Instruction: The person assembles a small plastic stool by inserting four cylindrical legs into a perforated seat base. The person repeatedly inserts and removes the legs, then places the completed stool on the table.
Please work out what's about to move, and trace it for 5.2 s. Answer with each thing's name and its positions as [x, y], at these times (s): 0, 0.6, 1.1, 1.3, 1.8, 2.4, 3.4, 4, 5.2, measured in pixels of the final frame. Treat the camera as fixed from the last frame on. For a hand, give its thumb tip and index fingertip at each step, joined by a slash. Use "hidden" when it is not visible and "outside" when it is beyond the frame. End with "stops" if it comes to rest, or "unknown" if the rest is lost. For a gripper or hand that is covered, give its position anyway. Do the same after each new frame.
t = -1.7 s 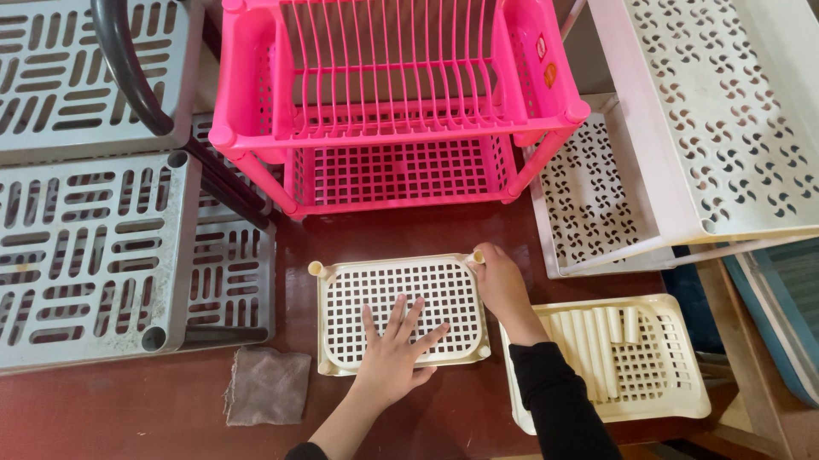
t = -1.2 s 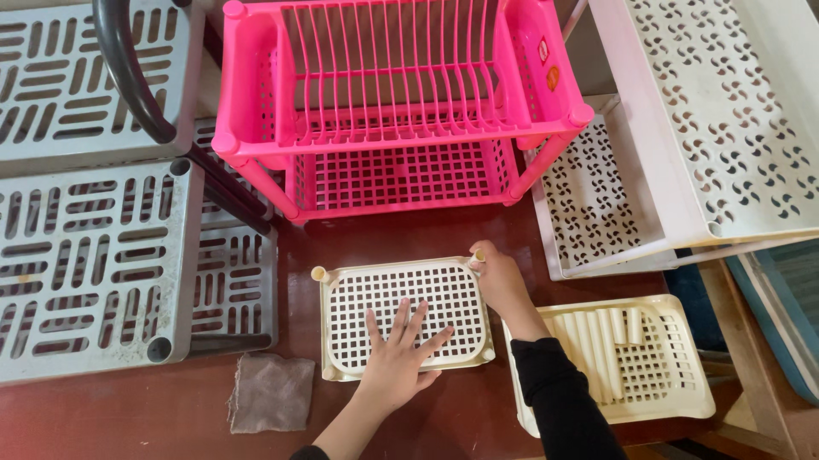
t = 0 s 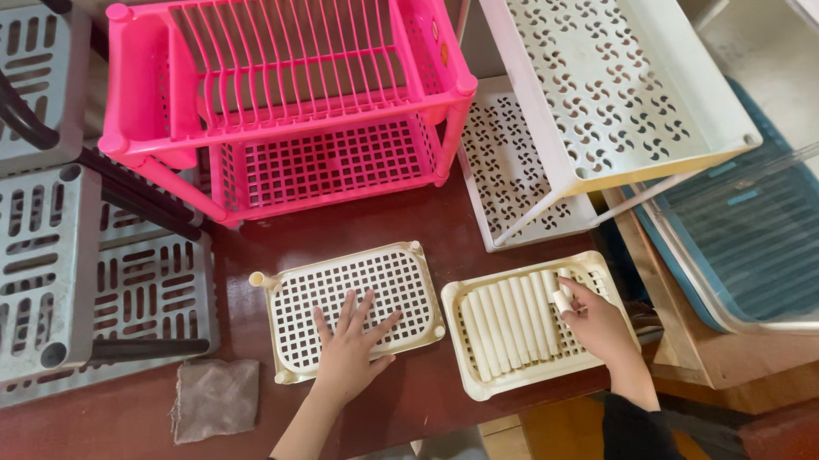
short cream cylindrical leg: [561, 302] [560, 313] [560, 324] stops
short cream cylindrical leg: [260, 280] [260, 280] [260, 280] [261, 281] [264, 284] [263, 283] [262, 281] [264, 278] [510, 304]
left hand: [390, 359]/[399, 311] [374, 345]/[376, 314] [287, 313]/[262, 288] [277, 302]/[266, 278] [273, 287]/[266, 277] [274, 275]/[251, 279] [276, 282]/[262, 253] [281, 277]/[258, 261] [450, 365]/[445, 325]
right hand: [564, 315]/[560, 281] [537, 303]/[534, 278] [351, 335]/[350, 298] [330, 345]/[334, 300] [330, 342]/[334, 297] [329, 341]/[333, 295] [329, 340]/[333, 295] [330, 341]/[334, 295] [504, 312]/[515, 282]

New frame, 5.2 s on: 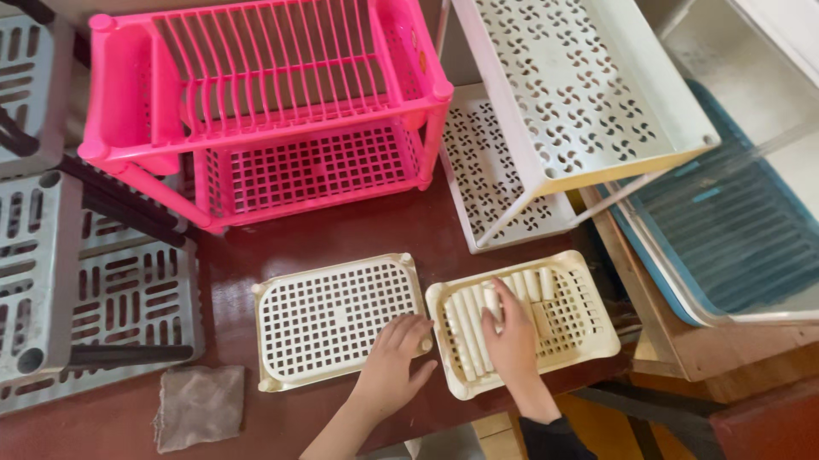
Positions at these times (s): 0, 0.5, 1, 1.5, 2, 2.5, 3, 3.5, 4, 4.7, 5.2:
cream perforated plastic tray: [340, 319] [340, 319] [340, 319] [342, 320] [316, 295] [318, 294] [333, 315] [332, 320] [335, 328] stops
cream perforated tray holding tubes: [522, 321] [522, 321] [522, 321] [522, 321] [522, 321] [522, 321] [522, 321] [522, 321] [522, 321] [534, 321] [449, 310]
short cream cylindrical leg: [491, 303] [548, 308] [558, 313] stops
left hand: [433, 364]/[428, 324] [457, 379]/[457, 356] [321, 339]/[281, 317] [312, 341]/[258, 323] [197, 335]/[197, 305] [178, 329]/[212, 309] [228, 339]/[250, 334] [260, 338]/[241, 333] [433, 392]/[427, 359] [477, 409]/[456, 357] [369, 373]/[352, 344]
right hand: [486, 311]/[496, 281] [552, 316]/[553, 297] [441, 330]/[435, 307] [380, 334]/[400, 270] [425, 255]/[417, 238] [430, 254]/[423, 265] [411, 324]/[421, 302] [408, 338]/[418, 304] [566, 305]/[585, 279] [621, 322]/[620, 288] [540, 329]/[544, 293]

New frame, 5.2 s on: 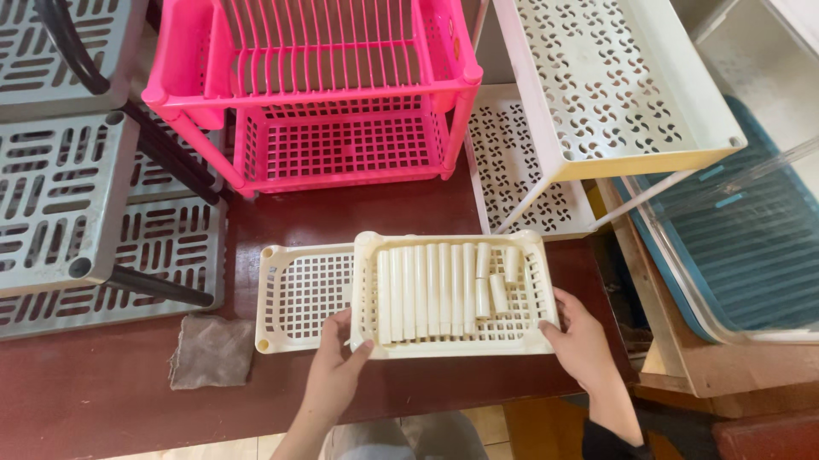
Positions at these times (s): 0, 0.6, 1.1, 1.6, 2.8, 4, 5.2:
cream perforated tray holding tubes: [453, 294] [350, 284] [342, 287] [345, 291] [347, 289] [355, 289] [510, 345]
left hand: [368, 342]/[355, 313] [265, 329]/[259, 304] [260, 334]/[250, 311] [264, 340]/[253, 318] [264, 267]/[253, 242] [272, 292]/[277, 292] [394, 302]/[402, 277]
right hand: [542, 325]/[550, 291] [431, 305]/[442, 271] [422, 310]/[433, 277] [424, 314]/[435, 280] [423, 279]/[430, 237] [428, 296]/[435, 286] [645, 402]/[648, 381]

